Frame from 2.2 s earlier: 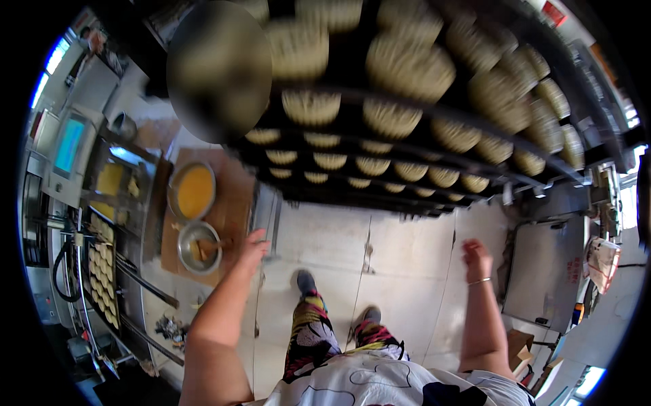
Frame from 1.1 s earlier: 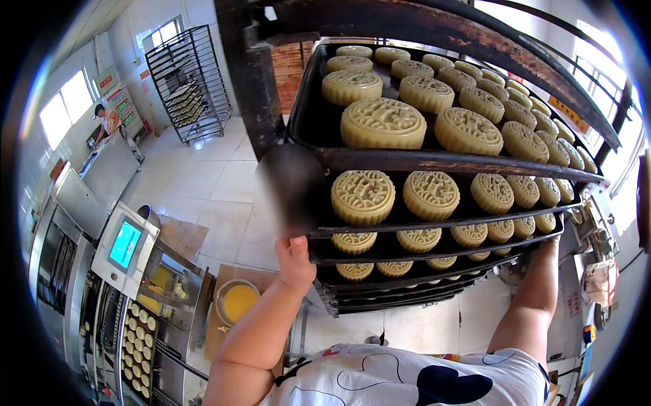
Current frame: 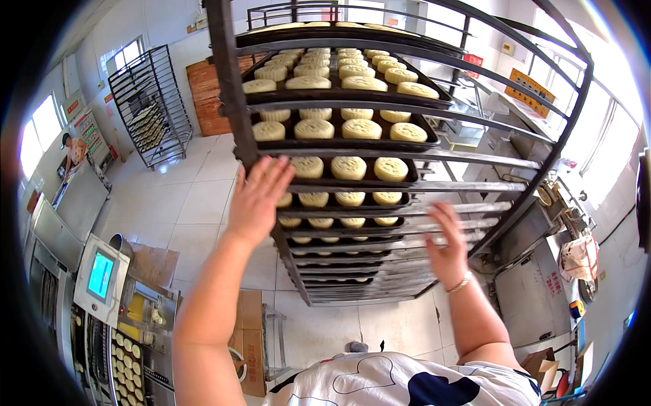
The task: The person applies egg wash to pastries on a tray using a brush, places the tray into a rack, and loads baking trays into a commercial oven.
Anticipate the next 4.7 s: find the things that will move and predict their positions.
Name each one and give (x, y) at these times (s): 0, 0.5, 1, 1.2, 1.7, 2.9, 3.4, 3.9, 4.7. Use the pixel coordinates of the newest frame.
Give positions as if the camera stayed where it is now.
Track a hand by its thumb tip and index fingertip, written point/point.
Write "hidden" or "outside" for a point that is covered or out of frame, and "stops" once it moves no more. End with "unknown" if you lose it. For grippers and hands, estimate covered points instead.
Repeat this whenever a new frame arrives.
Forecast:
tall wheeled metal tray rack: (376, 173) (370, 190) (330, 198) (327, 196) (319, 208) (320, 223) (322, 213) (319, 213) (322, 226)
left hand: (269, 193)/(288, 167) (387, 347)/(384, 306) (256, 280)/(240, 269) (247, 271)/(232, 262) (238, 267)/(226, 261) (214, 281)/(212, 281) (214, 278)/(206, 274) (210, 282)/(199, 274) (216, 288)/(204, 283)
right hand: (428, 235)/(433, 213) (421, 291)/(411, 291) (514, 215)/(522, 202) (500, 199)/(491, 195) (487, 193)/(473, 194) (498, 245)/(479, 251) (495, 243)/(476, 248) (411, 299)/(413, 292) (334, 188)/(339, 173)

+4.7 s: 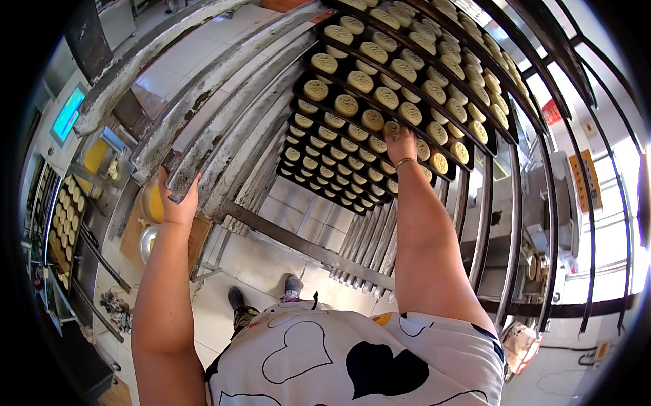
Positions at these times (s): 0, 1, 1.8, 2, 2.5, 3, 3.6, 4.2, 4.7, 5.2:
tall wheeled metal tray rack: (346, 162) (346, 162) (346, 161) (343, 159) (350, 148) (352, 154) stops
left hand: (195, 172)/(183, 159) (188, 170)/(180, 158) (192, 171)/(182, 156) (192, 168)/(184, 156) (196, 167)/(188, 156) (198, 309)/(187, 299) (137, 315)/(138, 316) (126, 318)/(127, 318) (111, 312)/(114, 313) (88, 266)/(81, 253)
right hand: (387, 134)/(401, 123) (383, 132)/(395, 118) (326, 191)/(334, 175) (290, 241)/(294, 217) (294, 258)/(293, 229) (291, 233)/(290, 222) (303, 230)/(314, 208) (187, 276)/(179, 257) (119, 254)/(111, 242) (101, 269)/(94, 258)

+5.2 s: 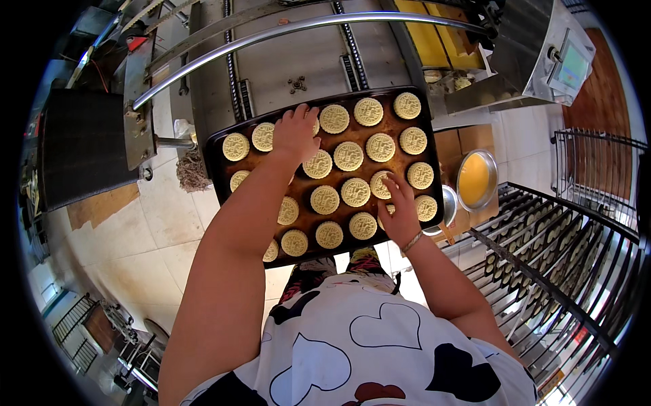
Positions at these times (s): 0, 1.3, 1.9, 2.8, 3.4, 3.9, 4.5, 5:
wooden pastry brush: (442, 225) (442, 225) (447, 220) (452, 218) (450, 217) (450, 217) (448, 213) (466, 209)
left hand: (315, 138)/(314, 110) (327, 175)/(320, 152) (331, 209)/(327, 185) (396, 198)/(386, 168) (395, 197)/(395, 172) (395, 215)/(387, 191) (397, 230)/(393, 203) (378, 268)/(383, 250)
right hand: (384, 203)/(386, 181) (453, 236)/(464, 230) (451, 229)/(453, 226) (443, 220)/(446, 215) (440, 217)/(443, 211) (438, 217)/(442, 210) (435, 212)/(437, 203) (450, 207)/(452, 198)

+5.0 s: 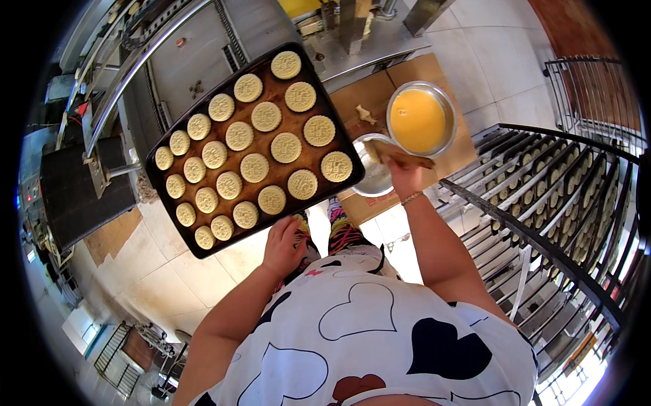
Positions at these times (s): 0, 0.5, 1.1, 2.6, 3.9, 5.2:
wooden pastry brush: (399, 155) (446, 129) (435, 151) (271, 85) (341, 84) (445, 137)
left hand: (303, 241)/(298, 220) (247, 235)/(251, 233) (253, 236)/(249, 236) (234, 279)/(235, 278) (247, 278)/(244, 275) (278, 276)/(273, 269)
right hand: (390, 158)/(392, 147) (442, 133)/(447, 130) (425, 160)/(431, 143) (258, 97)/(269, 76) (320, 96)/(333, 79) (432, 137)/(442, 126)

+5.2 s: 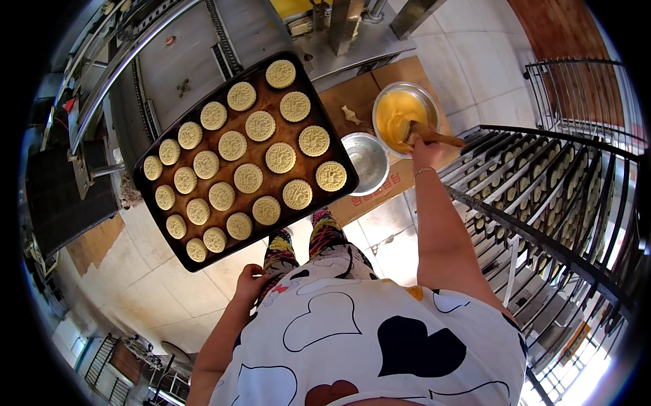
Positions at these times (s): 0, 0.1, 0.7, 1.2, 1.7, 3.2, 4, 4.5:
wooden pastry brush: (429, 135) (422, 140) (265, 184) (300, 155) (297, 142) (329, 176) (125, 166) (168, 194)
left hand: (267, 277)/(262, 271) (265, 278)/(259, 272) (242, 292)/(237, 286) (231, 303)/(226, 297) (228, 301)/(222, 296) (225, 299)/(220, 294) (224, 311)/(225, 310) (224, 307)/(224, 305)
right hand: (417, 136)/(426, 125) (411, 144)/(418, 131) (257, 192)/(268, 162) (287, 164)/(297, 149) (284, 149)/(299, 145) (317, 183)/(325, 168) (141, 174)/(140, 164) (176, 199)/(184, 187)

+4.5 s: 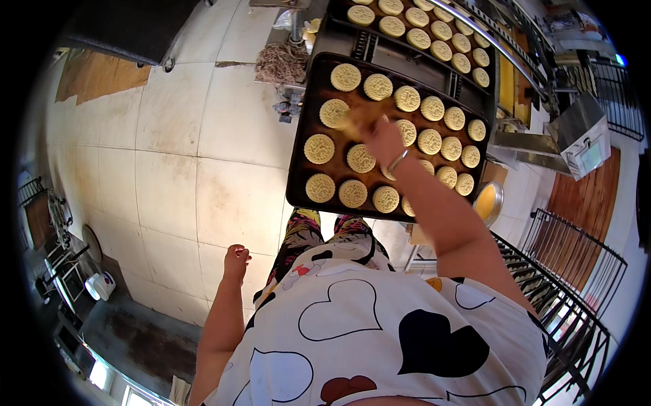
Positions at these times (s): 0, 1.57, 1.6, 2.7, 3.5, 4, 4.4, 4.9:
black baking tray of mooncakes: (392, 140) (392, 140) (392, 140) (392, 140) (380, 182) (436, 272) (431, 266) (479, 274)
wooden pastry brush: (364, 122) (519, 152) (520, 160) (494, 232) (459, 154) stops
round patterned mooncake: (407, 98) (407, 98) (407, 98) (407, 98) (409, 136) (495, 278) (488, 285) (518, 287)
round patterned mooncake: (403, 133) (403, 133) (403, 133) (403, 133) (396, 171) (469, 291) (460, 284) (504, 288)
round patterned mooncake: (395, 166) (395, 166) (395, 166) (395, 166) (378, 204) (439, 300) (429, 279) (486, 283)
left hand: (248, 251)/(244, 248) (313, 245)/(307, 239) (314, 245)/(308, 239) (260, 201)/(256, 201) (256, 153)/(268, 154) (409, 198)/(394, 202) (423, 168)/(412, 164) (495, 156)/(486, 156)
right hand: (359, 131)/(369, 129) (487, 139)/(488, 137) (485, 149)/(486, 145) (452, 223)/(442, 220) (440, 246)/(422, 248) (408, 353)/(393, 341) (372, 358)/(361, 341) (415, 337)/(430, 321)

